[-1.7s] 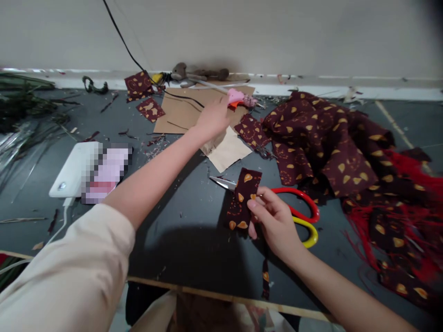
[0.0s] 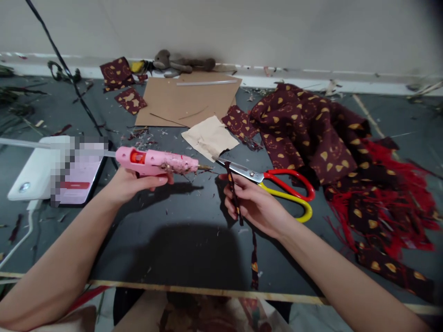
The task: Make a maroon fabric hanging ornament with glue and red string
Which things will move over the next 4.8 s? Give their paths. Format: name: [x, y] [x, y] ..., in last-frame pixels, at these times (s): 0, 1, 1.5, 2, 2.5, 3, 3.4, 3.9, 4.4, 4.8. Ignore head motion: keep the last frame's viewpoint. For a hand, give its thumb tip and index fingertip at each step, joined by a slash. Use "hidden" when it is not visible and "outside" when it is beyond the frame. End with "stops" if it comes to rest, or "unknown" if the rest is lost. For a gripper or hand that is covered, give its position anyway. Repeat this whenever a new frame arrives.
small maroon patterned fabric strip: [234, 192] [229, 192] [230, 192] [226, 195] [223, 199] [223, 198] [223, 198] [227, 194] [226, 193] [233, 191]
pink hot glue gun: [156, 162] [159, 166] [166, 179] [168, 178] [169, 177] [163, 167] [164, 169] [167, 177] [172, 185] [162, 165]
left hand: [167, 179]/[172, 173] [167, 184]/[173, 178] [170, 195]/[174, 190] [173, 192]/[174, 187] [173, 192]/[176, 186] [170, 184]/[173, 175] [171, 187]/[176, 176] [173, 191]/[177, 185] [175, 198]/[174, 197] [169, 181]/[169, 172]
right hand: [234, 192]/[223, 178] [228, 191]/[222, 170] [230, 189]/[224, 178] [226, 193]/[222, 184] [224, 197]/[221, 189] [224, 196]/[222, 189] [224, 196]/[222, 190] [228, 193]/[226, 184] [226, 193]/[226, 185] [235, 185]/[231, 176]

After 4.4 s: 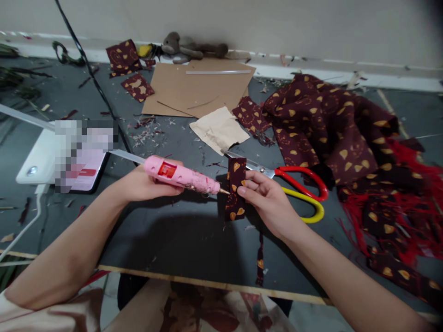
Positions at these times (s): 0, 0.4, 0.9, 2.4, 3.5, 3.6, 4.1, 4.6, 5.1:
small maroon patterned fabric strip: [236, 188] [242, 186] [226, 198] [223, 201] [228, 204] [228, 203] [226, 203] [225, 207] [227, 202]
pink hot glue gun: [180, 176] [171, 155] [170, 133] stops
left hand: [182, 190]/[181, 190] [177, 173]/[177, 163] [170, 145]/[162, 145] [211, 198]/[213, 199] [214, 216]/[220, 213] [213, 215]/[219, 212] [220, 204]/[220, 203] [223, 208]/[223, 209] [223, 203]/[224, 202]
right hand: [236, 188]/[236, 180] [245, 180]/[241, 171] [237, 193]/[229, 192] [231, 202]/[229, 206] [240, 208]/[232, 208] [238, 213]/[233, 208] [237, 206]/[231, 206] [228, 208]/[228, 210] [234, 207]/[233, 208]

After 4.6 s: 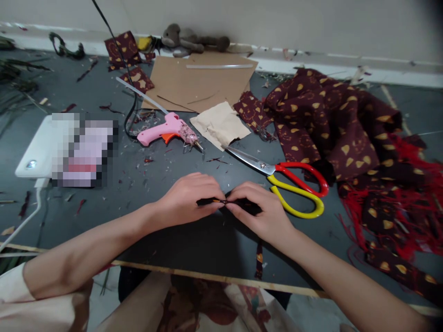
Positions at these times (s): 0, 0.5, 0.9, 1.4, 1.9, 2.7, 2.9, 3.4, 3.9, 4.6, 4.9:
small maroon patterned fabric strip: [225, 201] [227, 197] [227, 198] [228, 197] [226, 195] [229, 193] [229, 187] [250, 168] [238, 177] stops
pink hot glue gun: [174, 127] [174, 127] [174, 127] [174, 127] [174, 127] [174, 126] [175, 122] [182, 111] [183, 111] [184, 130] [178, 133]
left hand: [224, 202]/[223, 203] [224, 198]/[224, 197] [223, 201]/[220, 199] [219, 198]/[218, 197] [214, 196]/[212, 188] [161, 138]/[156, 121] [163, 139]/[160, 126] [183, 132]/[179, 134] [197, 131]/[178, 134] [186, 145]/[171, 149] [181, 143]/[171, 151]
right hand: [228, 203]/[228, 205] [234, 201]/[234, 202] [236, 202]/[235, 204] [241, 202]/[240, 202] [243, 196]/[244, 197] [241, 196]/[237, 187] [245, 193]/[245, 193] [264, 181]/[263, 174] [244, 198]/[238, 179] [246, 197]/[246, 187] [241, 194]/[238, 193]

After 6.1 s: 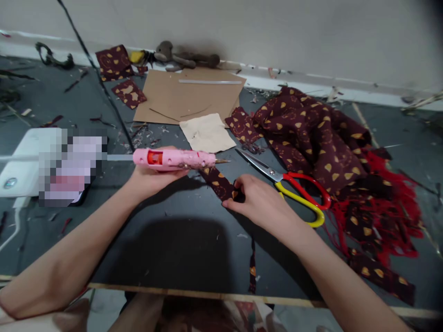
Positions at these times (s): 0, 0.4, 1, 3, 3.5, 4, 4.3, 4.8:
small maroon patterned fabric strip: [220, 184] [254, 165] [241, 172] stops
pink hot glue gun: [173, 159] [184, 150] [181, 160] [185, 163] [185, 162] [181, 159] [183, 158] [181, 155]
left hand: [188, 170]/[183, 164] [185, 166]/[178, 163] [183, 177]/[177, 170] [190, 180]/[191, 168] [189, 181]/[191, 171] [183, 177]/[179, 172] [187, 175]/[186, 171] [186, 173]/[183, 170]
right hand: [226, 200]/[237, 190] [260, 172]/[257, 165] [242, 184]/[241, 178] [241, 185]/[243, 177] stops

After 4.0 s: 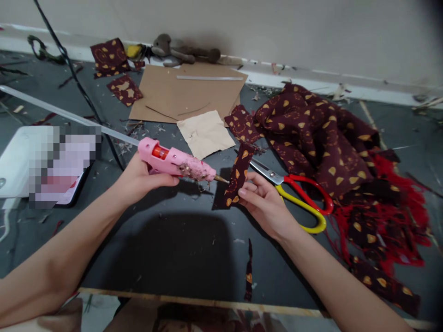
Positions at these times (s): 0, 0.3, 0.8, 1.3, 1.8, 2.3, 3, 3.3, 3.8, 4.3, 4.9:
small maroon patterned fabric strip: [239, 174] [241, 174] [240, 175] [236, 176] [238, 175] [238, 175] [241, 185] [222, 210] [250, 168] [243, 176] [243, 176]
pink hot glue gun: [174, 161] [177, 160] [175, 157] [179, 162] [181, 165] [181, 164] [149, 136] [147, 137] [158, 142] [179, 174] [180, 178]
left hand: [176, 180]/[172, 175] [181, 178]/[180, 173] [180, 176]/[177, 172] [183, 180]/[181, 173] [183, 183]/[180, 176] [182, 182]/[180, 175] [162, 157]/[161, 155] [161, 157]/[160, 156] [170, 162]/[168, 157] [183, 190]/[188, 177] [183, 195]/[190, 184]
right hand: [238, 190]/[241, 180] [240, 188]/[242, 179] [239, 189]/[243, 180] [237, 191]/[241, 181] [239, 190]/[241, 180] [238, 191]/[240, 181] [249, 190]/[250, 190] [237, 214]/[231, 215] [246, 182]/[248, 170] [240, 191]/[240, 178] [240, 191]/[240, 178]

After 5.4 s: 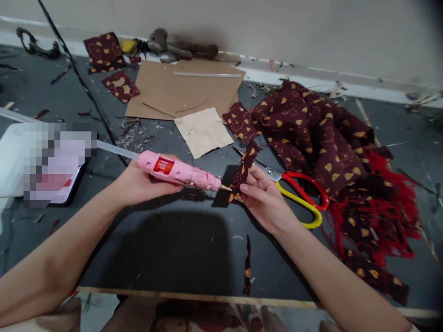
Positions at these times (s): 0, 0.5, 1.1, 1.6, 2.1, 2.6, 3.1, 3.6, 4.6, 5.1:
small maroon patterned fabric strip: [243, 172] [245, 170] [245, 170] [245, 170] [246, 170] [248, 169] [249, 168] [249, 167] [233, 173] [231, 173]
pink hot glue gun: [178, 172] [178, 169] [179, 168] [179, 167] [175, 166] [177, 167] [177, 167] [179, 169] [142, 133] [143, 134]
left hand: [182, 187]/[184, 177] [182, 182]/[180, 174] [179, 183]/[178, 177] [178, 182]/[178, 177] [179, 181]/[176, 178] [179, 181]/[177, 178] [179, 183]/[177, 178] [179, 184]/[178, 180] [157, 150]/[157, 155] [159, 151]/[157, 152]
right hand: [239, 186]/[241, 174] [240, 184]/[244, 174] [242, 183]/[247, 173] [240, 184]/[246, 170] [242, 184]/[247, 171] [243, 182]/[248, 171] [245, 181]/[249, 170] [245, 180]/[250, 167] [242, 183]/[235, 173] [242, 178]/[239, 175]

